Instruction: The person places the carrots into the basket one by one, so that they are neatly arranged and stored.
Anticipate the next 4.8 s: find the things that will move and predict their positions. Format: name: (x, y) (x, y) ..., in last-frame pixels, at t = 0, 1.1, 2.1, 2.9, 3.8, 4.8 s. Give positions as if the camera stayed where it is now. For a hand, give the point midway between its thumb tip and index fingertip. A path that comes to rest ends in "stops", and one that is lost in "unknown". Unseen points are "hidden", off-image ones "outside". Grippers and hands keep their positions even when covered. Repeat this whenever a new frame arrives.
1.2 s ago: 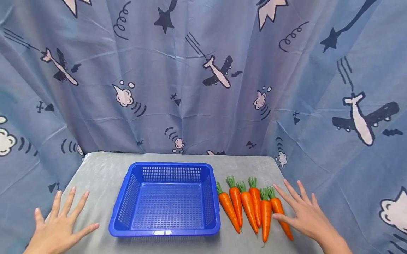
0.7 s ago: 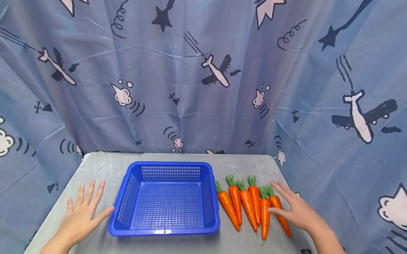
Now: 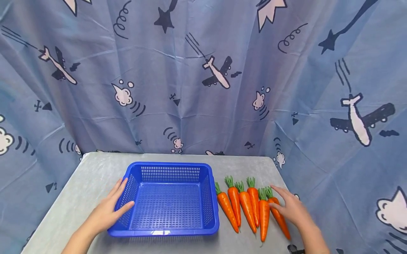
orange carrot with green top: (278, 214) (277, 216) (271, 202) (259, 190) (243, 184) (223, 184)
right hand: (276, 195) (275, 200) (273, 188) (265, 176) (250, 171) (232, 170)

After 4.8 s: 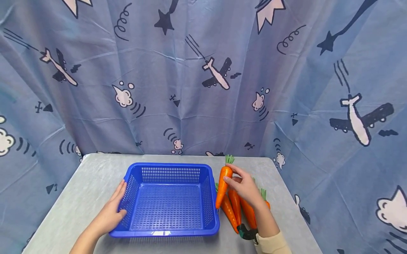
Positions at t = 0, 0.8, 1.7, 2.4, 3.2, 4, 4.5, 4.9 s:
orange carrot with green top: (223, 184) (209, 183) (192, 181) (176, 181) (159, 183) (148, 189) (140, 194) (139, 198)
right hand: (232, 171) (216, 169) (200, 167) (184, 167) (165, 169) (154, 175) (147, 181) (145, 185)

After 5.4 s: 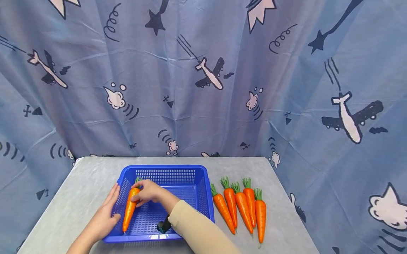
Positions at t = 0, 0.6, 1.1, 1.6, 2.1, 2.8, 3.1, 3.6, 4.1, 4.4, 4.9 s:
right hand: (139, 194) (139, 197) (145, 189) (152, 182) (167, 180) (201, 177) (218, 177) (246, 181) (263, 188) (270, 194) (267, 202)

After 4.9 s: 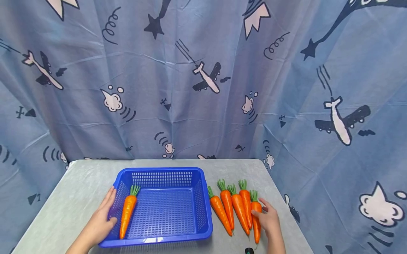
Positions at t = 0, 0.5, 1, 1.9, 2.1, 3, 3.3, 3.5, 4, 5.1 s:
orange carrot with green top: (256, 219) (256, 217) (260, 206) (231, 188) (226, 186) (195, 181) (185, 180) (178, 180) (160, 183) (143, 202)
right hand: (262, 204) (263, 204) (270, 193) (242, 177) (236, 175) (204, 168) (194, 166) (186, 165) (165, 170) (148, 191)

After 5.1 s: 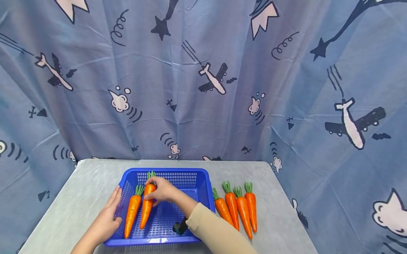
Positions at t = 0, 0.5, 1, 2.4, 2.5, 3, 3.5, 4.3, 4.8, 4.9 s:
orange carrot with green top: (148, 202) (145, 208) (145, 212) stops
right hand: (153, 192) (150, 199) (151, 203) (173, 179) (178, 177) (190, 178) (201, 180) (225, 180) (243, 184) (245, 185)

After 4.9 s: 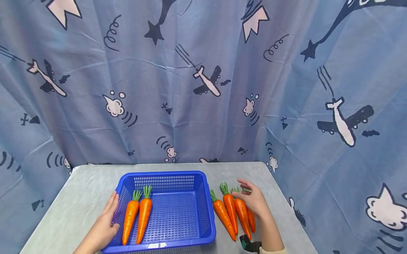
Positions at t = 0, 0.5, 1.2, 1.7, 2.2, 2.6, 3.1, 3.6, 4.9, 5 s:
orange carrot with green top: (251, 216) (251, 216) (253, 209) (255, 199) (247, 189) (231, 184) (213, 178) (191, 177) (156, 201) (155, 203)
right hand: (242, 186) (251, 193) (255, 198) (261, 190) (254, 178) (240, 171) (222, 166) (199, 165) (162, 188) (161, 190)

